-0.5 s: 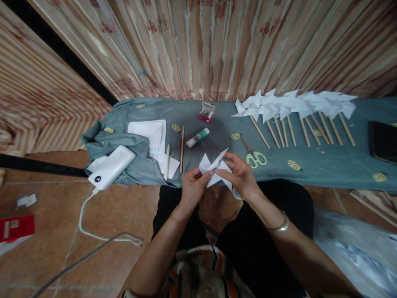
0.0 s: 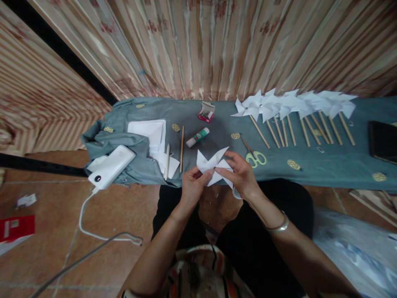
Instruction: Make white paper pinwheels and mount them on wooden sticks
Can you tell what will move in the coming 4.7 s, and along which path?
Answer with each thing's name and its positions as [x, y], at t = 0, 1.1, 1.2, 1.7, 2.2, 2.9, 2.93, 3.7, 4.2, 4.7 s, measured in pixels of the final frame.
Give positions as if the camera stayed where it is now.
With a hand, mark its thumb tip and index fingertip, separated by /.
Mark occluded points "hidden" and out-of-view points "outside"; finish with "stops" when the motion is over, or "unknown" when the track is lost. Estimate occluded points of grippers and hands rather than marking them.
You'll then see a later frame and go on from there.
white paper pinwheel: [213, 167] [212, 169] [212, 169] [214, 170] [212, 170] [208, 172] stops
left hand: [216, 171]/[212, 166] [216, 172]/[212, 169] [216, 172]/[212, 170] [218, 172]/[213, 172] [217, 176]/[212, 172] [213, 178]/[209, 174] stops
right hand: [215, 169]/[220, 154] [213, 173]/[217, 159] [214, 173]/[217, 159] [214, 172]/[216, 160] [213, 174]/[216, 161] [210, 175]/[212, 163] [209, 175]/[212, 163] [209, 177]/[211, 166] stops

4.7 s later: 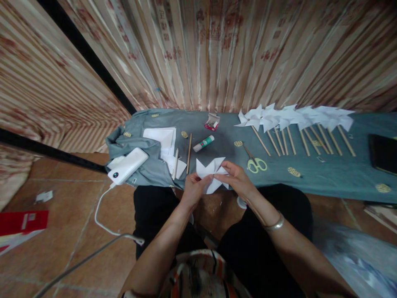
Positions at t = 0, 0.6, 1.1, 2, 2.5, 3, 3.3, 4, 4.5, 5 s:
white paper pinwheel: [212, 174] [222, 164] [226, 160] [229, 165] [222, 181] [219, 174] stops
wooden stick: [189, 153] [189, 153] [189, 153] [202, 178] [213, 191] stops
left hand: [216, 175]/[213, 173] [187, 160]/[188, 159] [185, 154]/[186, 151] [203, 171]/[204, 172] [215, 188]/[217, 195] [214, 187]/[215, 198] [213, 187]/[216, 192] stops
right hand: [213, 177]/[215, 168] [225, 165]/[228, 159] [229, 161]/[231, 155] [233, 167]/[237, 159] [229, 184]/[228, 179] [227, 180]/[224, 170] [225, 178]/[224, 170] [227, 177]/[220, 171] [227, 173]/[220, 167] [229, 174]/[220, 167]

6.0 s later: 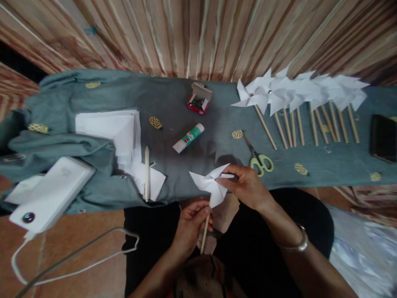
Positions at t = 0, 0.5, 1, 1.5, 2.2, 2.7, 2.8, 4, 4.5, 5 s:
wooden stick: [207, 220] [211, 224] [211, 226] [212, 224] [213, 228] [211, 225] [211, 224] [200, 223] [203, 226] [205, 225]
left hand: [213, 208]/[211, 206] [218, 220]/[211, 206] [219, 223]/[211, 207] [219, 221]/[212, 207] [221, 226]/[213, 211] [220, 220]/[211, 207] [221, 221]/[211, 207] [210, 219]/[206, 208] [214, 220]/[209, 209] [214, 217]/[211, 209]

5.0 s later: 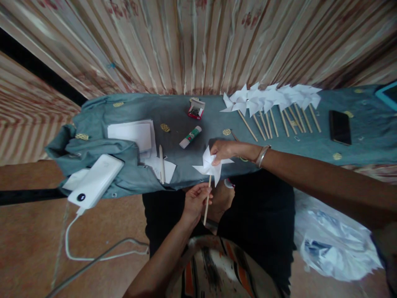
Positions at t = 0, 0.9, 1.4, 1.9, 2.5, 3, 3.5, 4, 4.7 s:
left hand: [213, 188]/[211, 186] [210, 187]/[208, 186] [208, 187]/[207, 186] [214, 189]/[211, 188] [212, 188]/[209, 187] [212, 189]/[209, 188] [212, 196]/[209, 192] [213, 201]/[211, 195] [215, 194]/[213, 189]

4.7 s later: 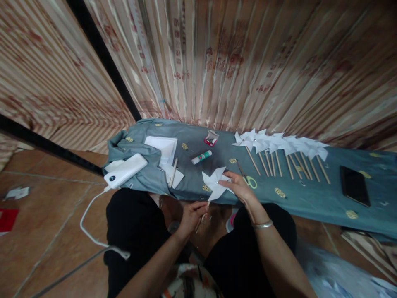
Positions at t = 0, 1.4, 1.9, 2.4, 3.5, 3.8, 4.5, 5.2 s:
white paper pinwheel: [216, 183] [214, 171] [215, 173] [216, 176] [216, 172] [216, 172] [219, 173] [221, 172]
wooden stick: [207, 208] [205, 197] [206, 199] [208, 200] [209, 199] [208, 200] [205, 196] [203, 193]
left hand: [211, 206]/[210, 204] [209, 196]/[208, 194] [211, 198]/[208, 195] [212, 200]/[210, 197] [212, 200]/[211, 198] [211, 201]/[209, 198] [206, 198]/[207, 195] [205, 193]/[208, 192]
right hand: [218, 183]/[219, 178] [220, 171]/[221, 169] [217, 175]/[220, 171] [218, 177]/[221, 171] [224, 171]/[224, 169] [231, 166]/[225, 170] [221, 174]/[223, 170] [222, 173]/[226, 168]

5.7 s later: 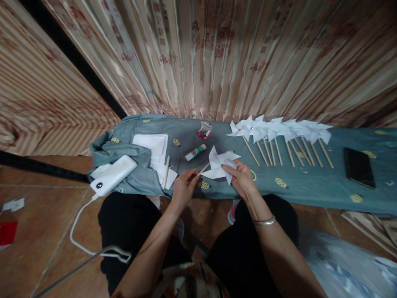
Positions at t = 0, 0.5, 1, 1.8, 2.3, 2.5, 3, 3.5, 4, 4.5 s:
white paper pinwheel: [220, 166] [215, 169] [211, 167] [209, 166] [204, 163] [205, 163] [210, 167] stops
wooden stick: [196, 176] [200, 166] stops
left hand: [199, 176]/[200, 170] [218, 175]/[215, 170] [214, 172]/[211, 171] [213, 169]/[212, 169] [207, 165]/[205, 164] [207, 166]/[206, 166] [213, 168]/[211, 169] stops
right hand: [223, 166]/[225, 161] [215, 171]/[218, 164] [214, 171]/[219, 165] [215, 170]/[215, 170] [227, 168]/[226, 169] [225, 166]/[224, 164] [223, 169]/[220, 167] [220, 173]/[212, 170] [220, 175]/[210, 171] [220, 176]/[210, 172]

